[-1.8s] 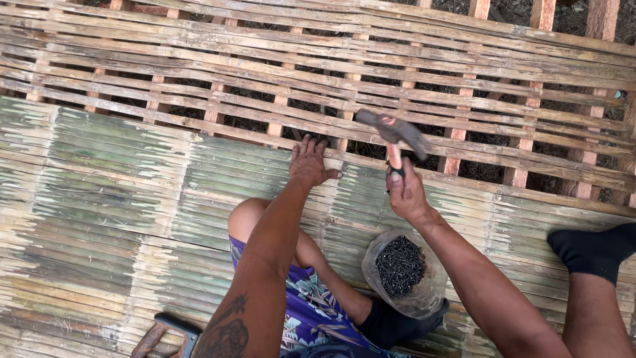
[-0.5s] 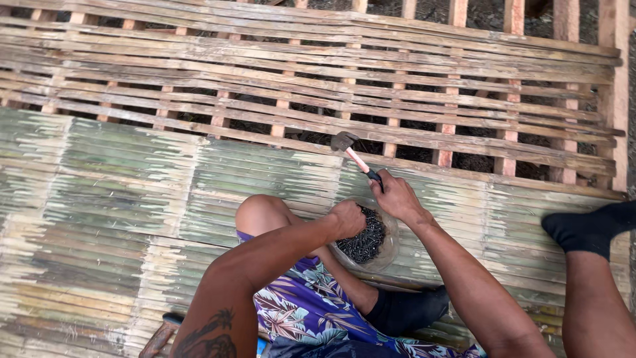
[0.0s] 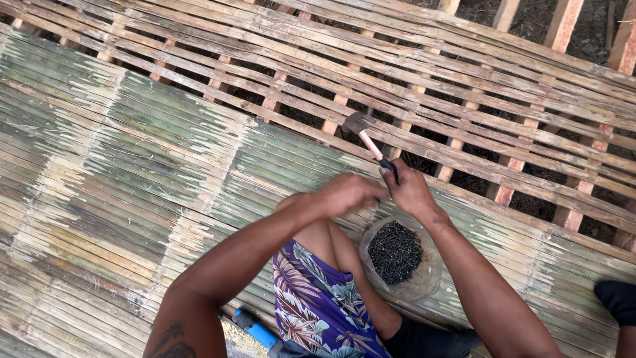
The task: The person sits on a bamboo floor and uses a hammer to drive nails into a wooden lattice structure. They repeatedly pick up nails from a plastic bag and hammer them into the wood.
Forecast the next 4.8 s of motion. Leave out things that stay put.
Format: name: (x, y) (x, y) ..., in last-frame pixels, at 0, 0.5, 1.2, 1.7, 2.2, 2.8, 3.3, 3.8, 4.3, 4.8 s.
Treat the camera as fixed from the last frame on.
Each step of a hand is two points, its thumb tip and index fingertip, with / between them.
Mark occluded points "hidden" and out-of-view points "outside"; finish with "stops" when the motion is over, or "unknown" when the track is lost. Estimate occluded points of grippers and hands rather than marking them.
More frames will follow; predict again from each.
claw hammer: (370, 143) (359, 128) (358, 129) (360, 141) (362, 144) (361, 161) (378, 152) (365, 153) (371, 136) (381, 142)
long bamboo slat: (278, 118) (278, 118) (270, 114) (275, 122) (264, 120) (270, 131) (268, 126) (269, 121) stops
left hand: (366, 205)/(377, 205) (334, 135)/(331, 129) (312, 125)/(306, 120) (319, 140)/(314, 133) (316, 136)/(311, 131) (317, 142)/(311, 143) (319, 137)/(313, 140) (320, 131)/(313, 135) (320, 131)/(312, 133) (342, 141)/(340, 138)
right hand: (383, 170)/(389, 169) (373, 158)/(377, 160) (372, 158)/(377, 158) (375, 168)/(381, 170) (380, 170)/(383, 169) (373, 180)/(380, 181) (388, 173)/(390, 169) (379, 172)/(385, 176) (380, 162)/(386, 165) (391, 168)/(396, 169)

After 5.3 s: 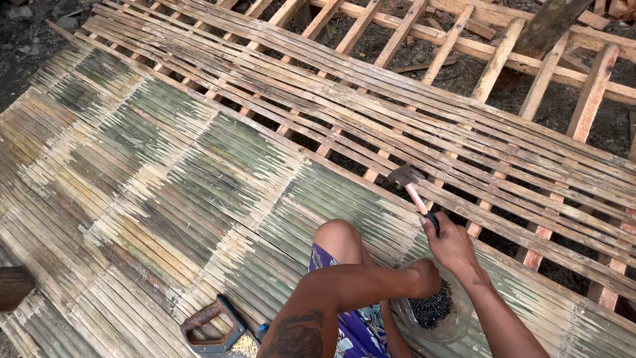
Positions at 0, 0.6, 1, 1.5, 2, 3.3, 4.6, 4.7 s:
claw hammer: (415, 197) (426, 208) (400, 179) (388, 159) (362, 166) (366, 170) (350, 160) (353, 145)
small dark nail: hidden hidden hidden (376, 187) (314, 158) hidden hidden hidden
left hand: (421, 290)/(421, 288) (413, 274)/(411, 274) (402, 235)/(414, 227) (372, 191)/(376, 180) (316, 158)/(313, 153) (308, 160)/(297, 143) (307, 158)/(297, 141) (306, 155)/(295, 136)
right hand: (425, 222)/(431, 227) (437, 231)/(444, 233) (409, 203)/(416, 211) (381, 190)/(385, 192) (367, 192)/(376, 194) (362, 182)/(363, 170) (360, 183)/(361, 180) (358, 178)/(358, 178)

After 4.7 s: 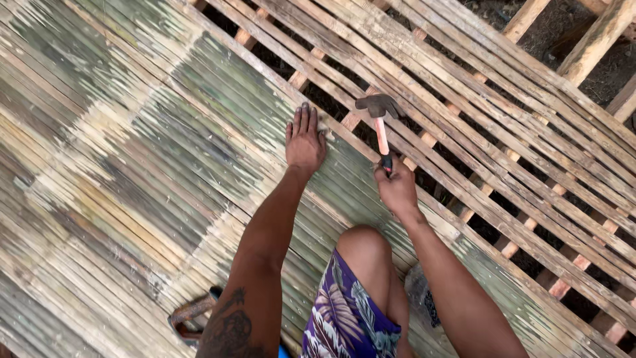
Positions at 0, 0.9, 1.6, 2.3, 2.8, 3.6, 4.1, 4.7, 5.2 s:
claw hammer: (382, 133) (374, 160) (333, 132) (317, 118) (314, 119) (326, 109) (325, 116) (390, 141) (544, 264)
clear plastic bag of nails: (423, 300) (423, 300) (423, 300) (423, 300) (423, 300) (423, 300) (423, 300) (423, 300) (439, 297)
small dark nail: hidden (283, 124) (296, 114) (297, 110) hidden hidden hidden hidden hidden
left hand: (323, 135)/(313, 109) (287, 125)/(285, 120) (295, 117)/(291, 109) (297, 111)/(294, 107) (297, 112)/(295, 110) (293, 119)/(282, 91) (292, 114)/(282, 89) (299, 118)/(288, 98) (448, 311)/(446, 307)
right hand: (381, 174)/(380, 174) (377, 190)/(384, 197) (348, 159)/(349, 153) (334, 146)/(338, 146) (333, 146)/(336, 148) (337, 133)/(337, 135) (338, 138)/(345, 137) (398, 169)/(403, 169) (535, 295)/(536, 298)

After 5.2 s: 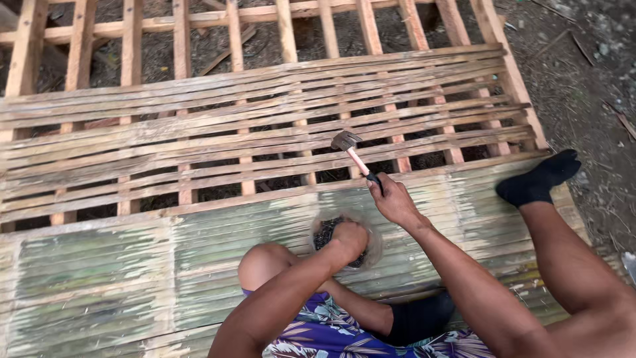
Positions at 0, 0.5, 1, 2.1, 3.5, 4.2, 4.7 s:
claw hammer: (358, 161) (432, 173) (452, 177) (450, 183) (490, 151) (491, 174) (477, 187)
clear plastic bag of nails: (343, 240) (373, 225) (394, 213) stops
long bamboo slat: (186, 186) (186, 186) (186, 186) (239, 168) (296, 167) (303, 173) (308, 174)
left hand: (361, 242)/(360, 241) (388, 238)/(384, 241) (372, 233)/(369, 232) (408, 155)/(416, 148) (460, 147)/(461, 139) (434, 152)/(449, 138) (436, 151)/(457, 139)
right hand: (370, 182)/(376, 183) (438, 195)/(441, 199) (453, 201)/(453, 206) (444, 198)/(442, 206) (486, 168)/(486, 172) (483, 191)/(479, 197) (469, 203)/(469, 207)

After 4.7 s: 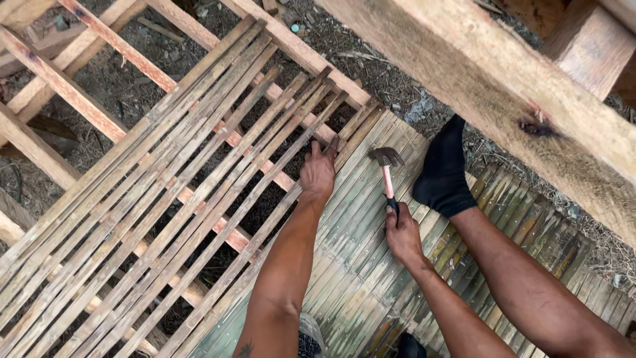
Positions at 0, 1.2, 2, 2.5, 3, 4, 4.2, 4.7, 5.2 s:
claw hammer: (388, 180) (399, 106) (340, 216) (349, 230) (362, 201) (369, 155) (385, 156) (386, 131) (372, 144)
long bamboo slat: (189, 326) (183, 329) outside outside outside outside outside outside outside
left hand: (322, 161)/(335, 132) (324, 160)/(333, 131) (329, 283)/(325, 285) (324, 312)/(318, 303) (307, 284)/(325, 286) (345, 154)/(326, 140) (353, 166)/(326, 172) (351, 167)/(327, 166) (316, 190)/(317, 172)
right hand: (390, 208)/(392, 207) (393, 132)/(396, 132) (352, 243)/(358, 240) (360, 256)/(368, 257) (369, 227)/(375, 231) (380, 184)/(386, 186) (395, 192)/(399, 192) (390, 178)/(393, 169) (378, 174)/(378, 164)

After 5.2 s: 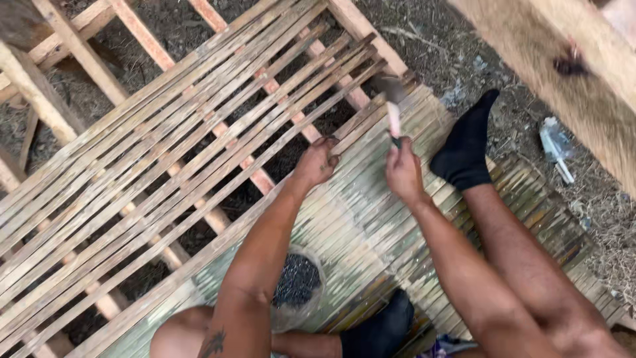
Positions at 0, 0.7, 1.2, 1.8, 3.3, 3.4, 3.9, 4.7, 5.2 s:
claw hammer: (394, 117) (338, 196) (342, 195) (367, 174) (361, 153) (381, 145) (356, 180) (311, 215) (313, 209)
left hand: (333, 157)/(336, 141) (315, 256)/(312, 245) (309, 245)/(316, 239) (326, 154)/(327, 150) (305, 156)/(301, 154) (305, 156)/(301, 156) (307, 185)/(309, 177) (309, 246)/(307, 248) (310, 264)/(311, 256)
right hand: (394, 146)/(396, 138) (352, 221)/(356, 222) (355, 222)/(359, 225) (378, 208)/(379, 208) (372, 186)/(376, 189) (376, 185)/(378, 185) (366, 202)/(370, 205) (332, 236)/(340, 232) (332, 232)/(340, 231)

